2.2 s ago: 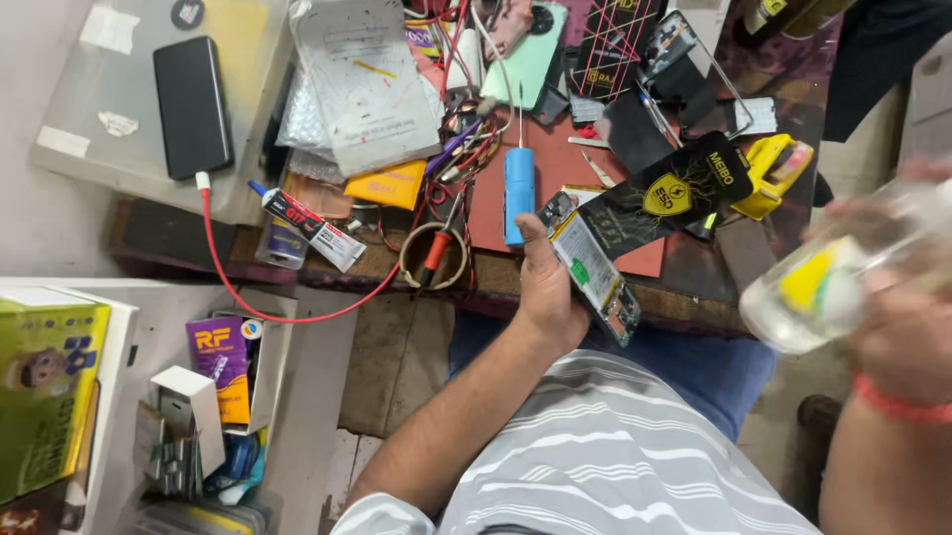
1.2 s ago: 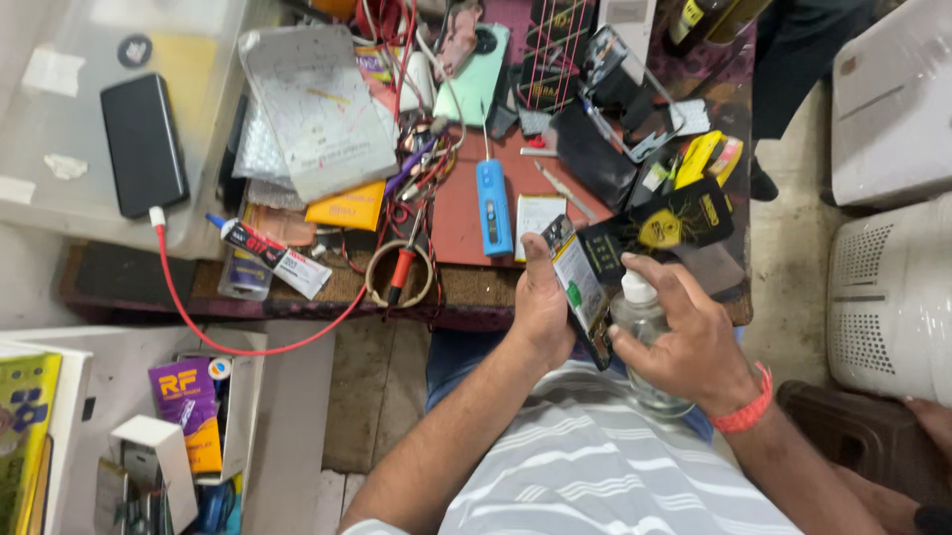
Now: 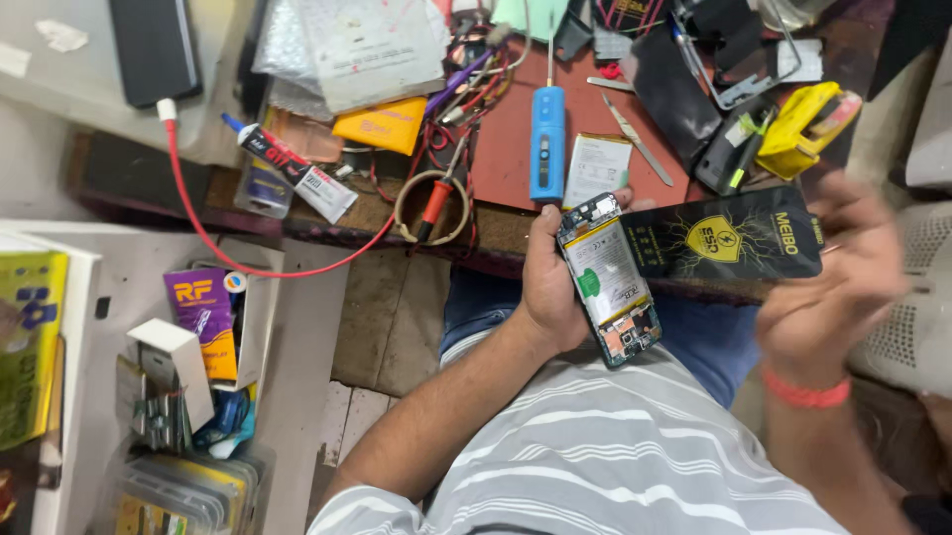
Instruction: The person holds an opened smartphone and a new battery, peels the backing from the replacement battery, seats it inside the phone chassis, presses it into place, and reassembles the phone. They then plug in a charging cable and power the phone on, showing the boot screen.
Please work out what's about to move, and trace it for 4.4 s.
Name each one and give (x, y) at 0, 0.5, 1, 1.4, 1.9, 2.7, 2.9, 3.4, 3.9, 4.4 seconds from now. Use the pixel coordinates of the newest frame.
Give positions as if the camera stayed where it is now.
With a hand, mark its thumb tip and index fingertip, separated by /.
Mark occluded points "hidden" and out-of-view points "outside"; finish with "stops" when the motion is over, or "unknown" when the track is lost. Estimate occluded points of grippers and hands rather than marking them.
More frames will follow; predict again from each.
opened smartphone: (607, 279) (614, 307) (620, 306) (641, 313) (622, 302) (619, 314) (622, 320) (630, 327) (615, 314) (552, 277)
black and yellow ESD card: (718, 238) (716, 324) (694, 287) (731, 297) (740, 326) (728, 277) (728, 286) (751, 312) (711, 307) (733, 58)
old battery with green sticker: (604, 272) (611, 301) (616, 304) (636, 309) (617, 298) (616, 308) (617, 316) (628, 323) (628, 329) (656, 116)
left hand: (550, 204)/(628, 197) (575, 240)/(650, 239) (572, 231)/(657, 245) (579, 229)/(666, 249) (567, 230)/(646, 234) (569, 234)/(655, 247) (572, 240)/(659, 253) (582, 248)/(666, 259) (575, 245)/(648, 250) (466, 224)/(538, 200)
right hand: (837, 253)/(819, 192) (647, 301)/(663, 291) (666, 305)/(651, 274) (689, 311)/(695, 285) (691, 316)/(724, 300) (671, 312)/(683, 283) (671, 316)/(683, 292) (681, 336)/(686, 303) (639, 332)/(659, 293) (664, 96)/(688, 74)

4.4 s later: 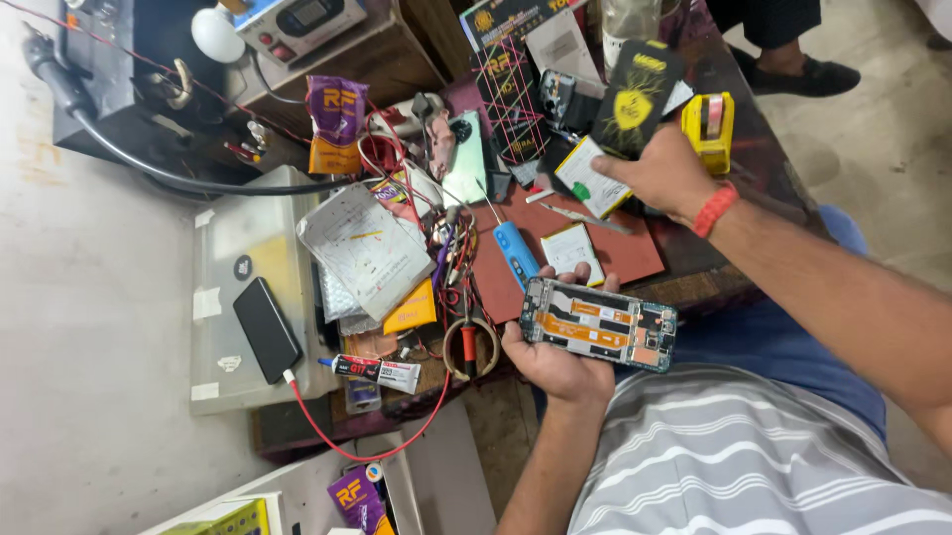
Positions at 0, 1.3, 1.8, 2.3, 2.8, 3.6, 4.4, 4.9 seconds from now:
opened smartphone: (598, 324) (606, 333) (523, 323) (550, 287) (622, 265) (640, 287) (635, 291) (627, 291)
black and yellow ESD card: (635, 101) (573, 170) stops
new white battery with yellow edges: (571, 254) (571, 254) (549, 239) (625, 233) (677, 267) (664, 304) (628, 306) (624, 295)
left hand: (513, 321)/(552, 276) (509, 326)/(597, 277) (471, 336)/(496, 282) (513, 291)/(546, 246) (584, 264)/(625, 235) (611, 294)/(629, 257) (625, 284)/(637, 272) (614, 277)/(622, 270)
right hand: (587, 164)/(596, 141) (597, 215)/(599, 226) (555, 252)/(570, 213) (647, 243)/(642, 222) (744, 208)/(697, 234) (687, 273)/(669, 282) (647, 293)/(661, 279) (667, 329)/(668, 285)

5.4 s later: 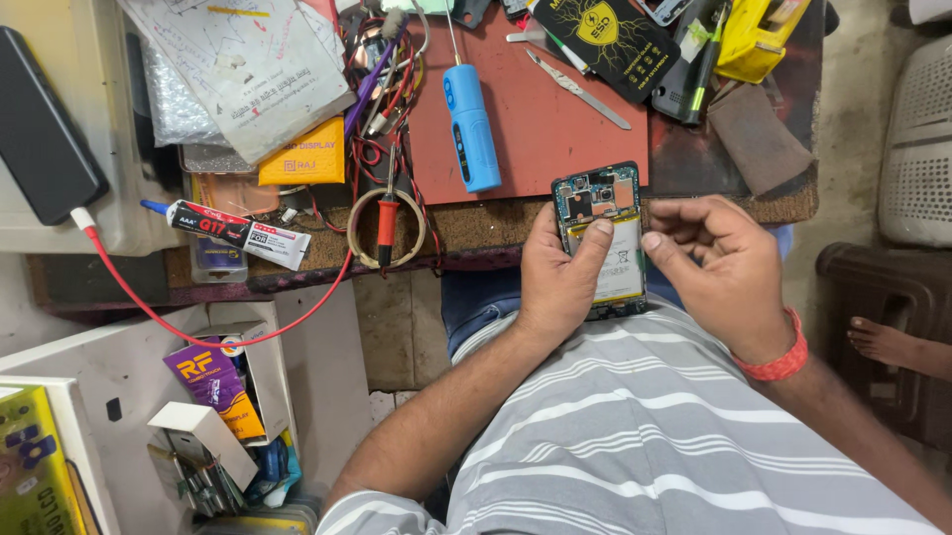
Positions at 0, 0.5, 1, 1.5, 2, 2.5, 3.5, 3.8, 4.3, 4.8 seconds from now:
opened smartphone: (601, 241) (591, 235) (593, 231) (597, 238) (602, 236) (600, 232) (616, 244) (620, 241) (617, 239) (585, 195)
new white battery with yellow edges: (611, 262) (602, 252) (604, 248) (604, 256) (610, 254) (606, 250) (631, 269) (634, 270) (631, 265) (604, 220)
left hand: (605, 224)/(603, 208) (583, 215)/(585, 206) (587, 213)/(594, 204) (540, 218)/(637, 205) (538, 217)/(638, 200) (523, 210)/(639, 210) (632, 241)/(622, 218) (641, 243)/(626, 216) (634, 238)/(622, 207) (613, 173)/(600, 138)
right hand: (645, 249)/(653, 215) (624, 262)/(641, 242) (631, 243)/(651, 246) (640, 245)/(655, 243) (638, 239)/(663, 242) (630, 240)/(657, 244) (648, 227)/(665, 210) (652, 222)/(672, 219) (652, 214)/(671, 208) (619, 179)/(631, 174)

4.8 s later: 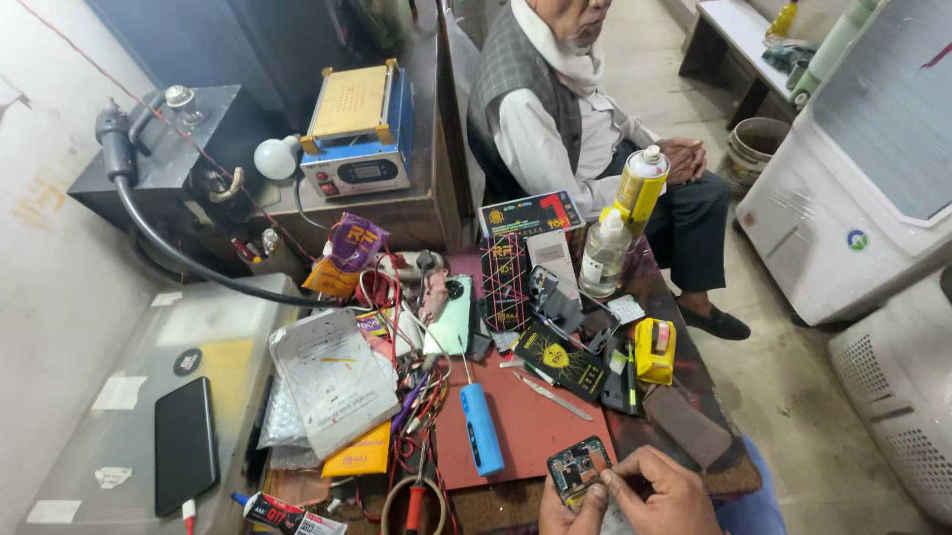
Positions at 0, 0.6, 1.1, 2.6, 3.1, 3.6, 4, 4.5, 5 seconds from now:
opened smartphone: (588, 495) (616, 507) outside outside outside outside outside outside outside
new white battery with yellow edges: (610, 519) (643, 529) outside outside outside outside outside outside outside
left hand: (605, 474)/(589, 444) (632, 480)/(612, 447) (670, 527)/(655, 502) (675, 529)/(666, 505) (678, 530)/(667, 502) (680, 529)/(665, 496) (681, 530)/(662, 499) (679, 532)/(665, 505) outside/(666, 510)
right hand: (613, 478)/(622, 474) (648, 507)/(652, 490) outside/(701, 524) (689, 520)/(692, 506) (687, 519)/(697, 511) (692, 506)/(694, 487) (685, 501)/(700, 494) (696, 513)/(697, 500) (701, 531)/(716, 529)

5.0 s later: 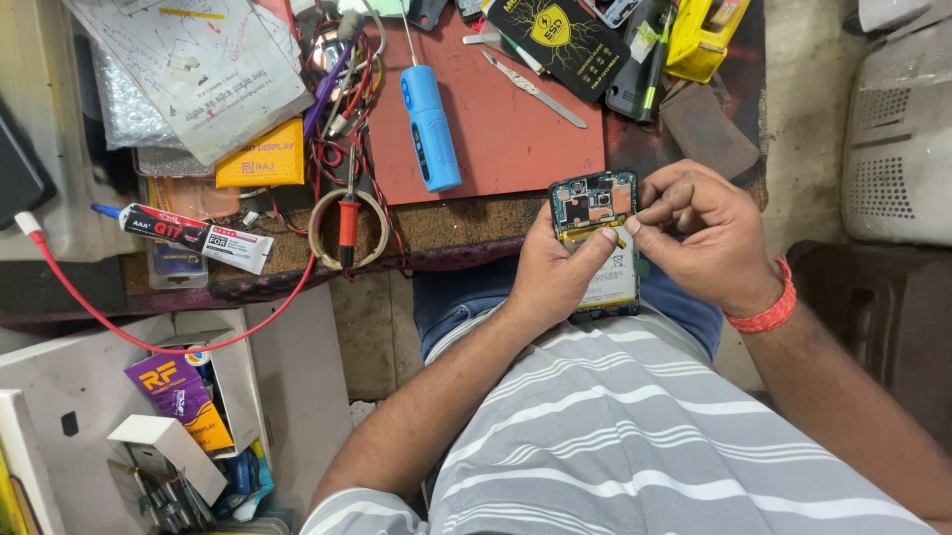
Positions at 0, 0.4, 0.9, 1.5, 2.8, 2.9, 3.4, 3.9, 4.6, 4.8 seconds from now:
opened smartphone: (598, 244) (603, 243) (605, 243) (601, 242) (581, 351) (574, 352) (570, 349) (571, 345) (561, 342) (559, 347)
new white battery with yellow edges: (610, 269) (615, 271) (616, 270) (612, 267) (586, 369) (583, 370) (573, 368) (569, 374) (560, 370) (558, 375)
left hand: (611, 234)/(603, 206) (618, 236)/(604, 203) (617, 240)/(605, 206) (614, 233)/(604, 201) (563, 322)/(571, 298) (558, 325)/(566, 302) (538, 324)/(558, 298) (554, 339)/(561, 310) (551, 341)/(556, 315) (548, 341)/(553, 317)
right hand: (635, 227)/(653, 225) (634, 222)/(650, 215) (634, 218)/(655, 216) (633, 212)/(632, 186) (607, 318)/(600, 296) (606, 318)/(596, 298) (590, 321)/(590, 290) (568, 361)/(548, 344) (572, 359)/(550, 335) (566, 365)/(544, 337)

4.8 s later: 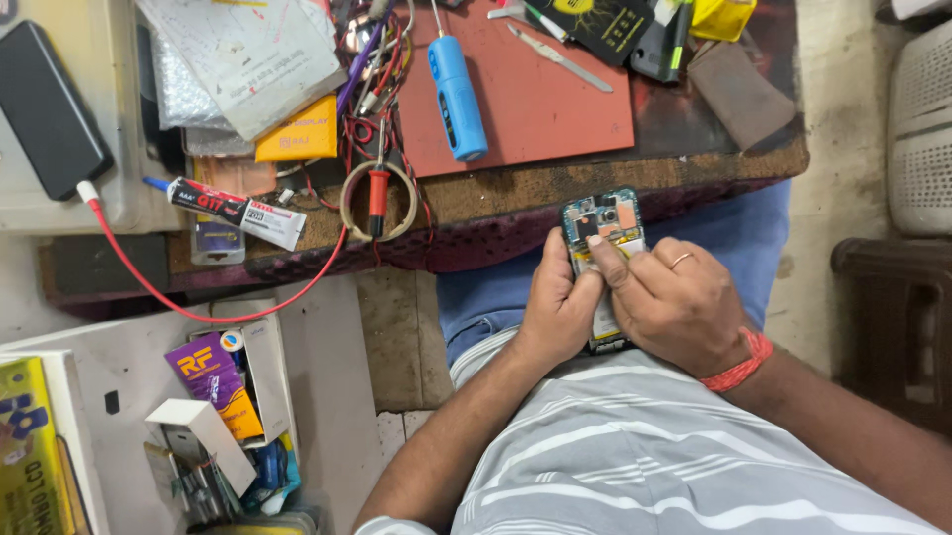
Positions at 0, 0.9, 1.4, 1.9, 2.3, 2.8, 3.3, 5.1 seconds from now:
opened smartphone: (607, 269) (621, 273) (634, 282) (644, 251) (704, 272) (731, 196) (689, 47) hidden
new white battery with yellow edges: (607, 300) (622, 296) (640, 303) (651, 266) hidden hidden hidden hidden
red charging cable: (201, 318) (201, 318) (201, 318) (201, 318) (201, 318) (201, 318) (201, 318) (307, 270)
left hand: (594, 264)/(599, 235) (610, 273)/(614, 237) (618, 281)/(624, 248) (638, 274)/(622, 227) (586, 343)/(596, 322) (541, 308)/(550, 288) (472, 77)/(473, 44) (134, 160)/(83, 189)
right hand: (618, 277)/(592, 237) (648, 271)/(646, 232) (666, 247)/(662, 241) (645, 335)/(678, 244) (696, 332)/(667, 275) (707, 230)/(694, 182) (657, 76)/(642, 51) unknown

